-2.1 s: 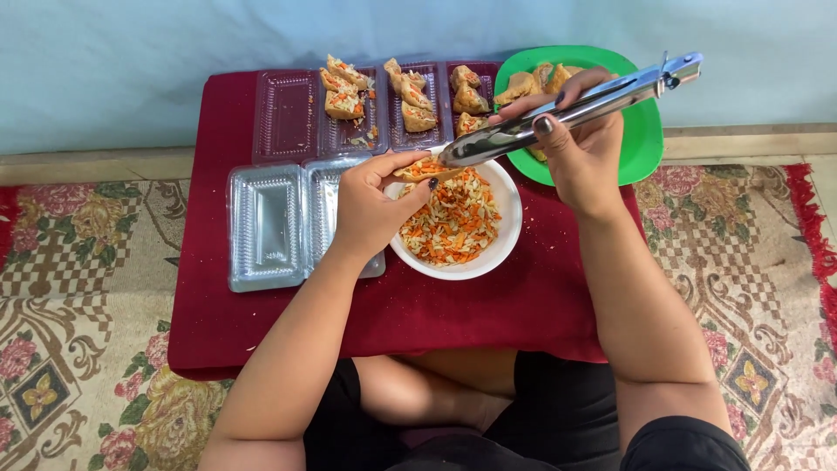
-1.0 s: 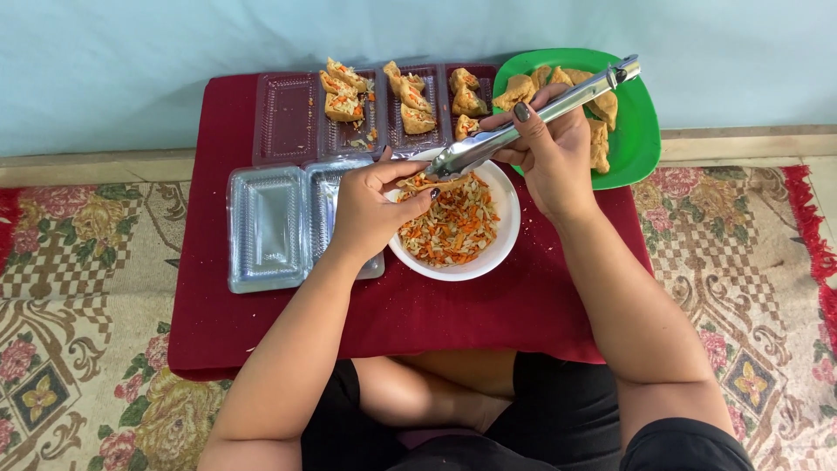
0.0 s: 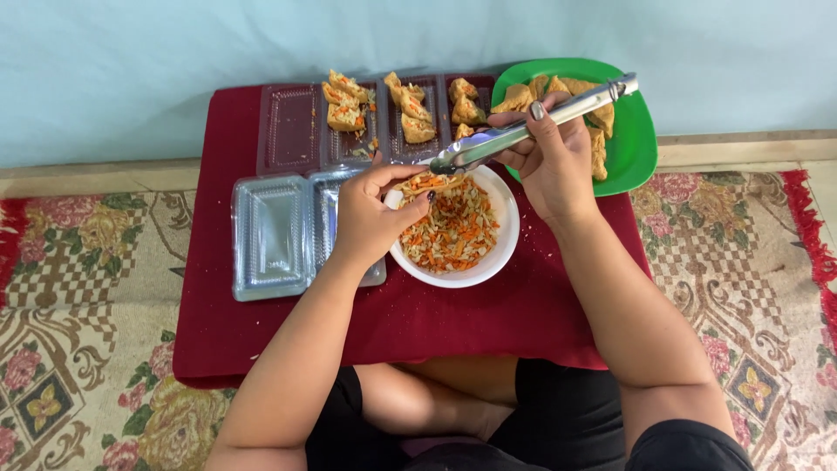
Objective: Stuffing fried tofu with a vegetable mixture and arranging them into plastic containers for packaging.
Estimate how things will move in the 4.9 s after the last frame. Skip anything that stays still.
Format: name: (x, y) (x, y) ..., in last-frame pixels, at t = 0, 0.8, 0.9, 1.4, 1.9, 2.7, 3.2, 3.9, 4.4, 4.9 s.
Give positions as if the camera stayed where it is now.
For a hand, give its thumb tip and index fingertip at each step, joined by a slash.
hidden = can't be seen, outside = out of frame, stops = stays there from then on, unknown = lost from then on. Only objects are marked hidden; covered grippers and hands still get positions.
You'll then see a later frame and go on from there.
metal tongs: (535, 124) (528, 128) (536, 127) (586, 105) (507, 146) (496, 159) (572, 116) (539, 138) (537, 138) (531, 133)
stuffed fried tofu piece: (426, 184) (427, 189) (426, 190) (413, 176) (410, 171) (412, 173) (410, 177) (429, 193) stops
left hand: (434, 200)/(424, 172) (432, 201)/(421, 176) (431, 201)/(419, 175) (412, 197)/(410, 164) (409, 189)/(405, 161) (411, 190)/(407, 161) (414, 196)/(412, 166) (435, 206)/(428, 181) stops
right hand: (543, 111)/(549, 112) (527, 119)/(539, 115) (538, 116)/(548, 112) (573, 98)/(592, 93) (471, 162)/(490, 146) (465, 176)/(480, 162) (548, 119)/(573, 108) (524, 136)/(541, 127) (523, 135)/(539, 128) (524, 128)/(537, 122)

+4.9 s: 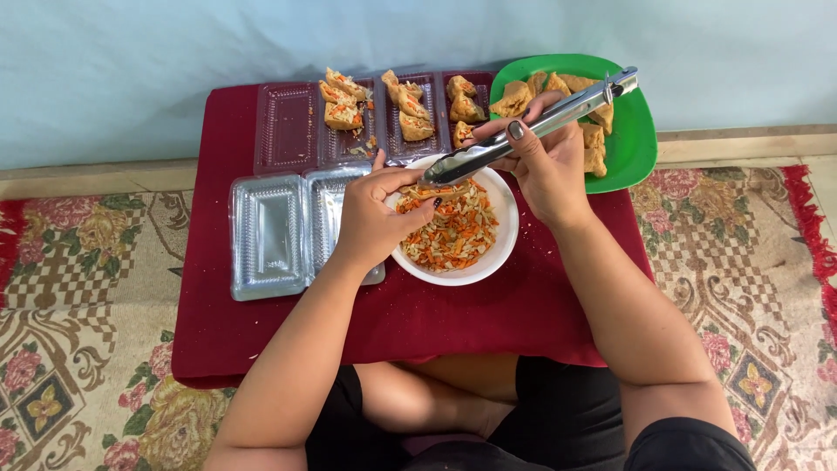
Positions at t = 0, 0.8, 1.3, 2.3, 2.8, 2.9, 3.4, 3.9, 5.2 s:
metal tongs: (530, 128) (563, 111) (520, 137) (529, 132) (548, 126) (540, 133) (535, 138) (544, 129) (547, 127)
stuffed fried tofu piece: (428, 191) (418, 180) (411, 169) (411, 169) (428, 186) stops
left hand: (434, 203)/(427, 176) (420, 198)/(421, 168) (411, 187)/(407, 157) (415, 186)/(407, 158) (429, 203)/(427, 170) (432, 204)/(433, 164) (434, 206)/(436, 164) (434, 203)/(435, 158) (435, 204)/(438, 154)
right hand: (523, 123)/(536, 117) (562, 102)/(575, 99) (478, 152)/(502, 137) (491, 140)/(510, 132) (537, 125)/(555, 117) (531, 128)/(546, 120) (518, 134)/(534, 125) (540, 125)/(553, 116) (541, 123)/(554, 116)

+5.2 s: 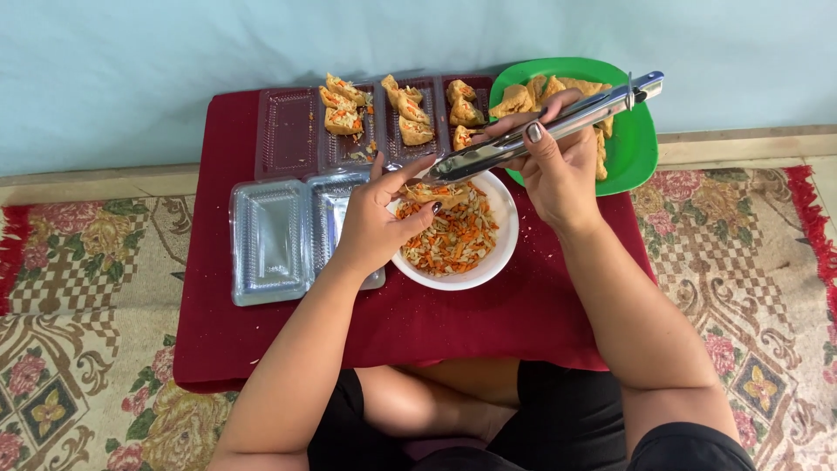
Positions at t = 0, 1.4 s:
right hand: (538, 126)/(551, 118) (525, 142)/(547, 127)

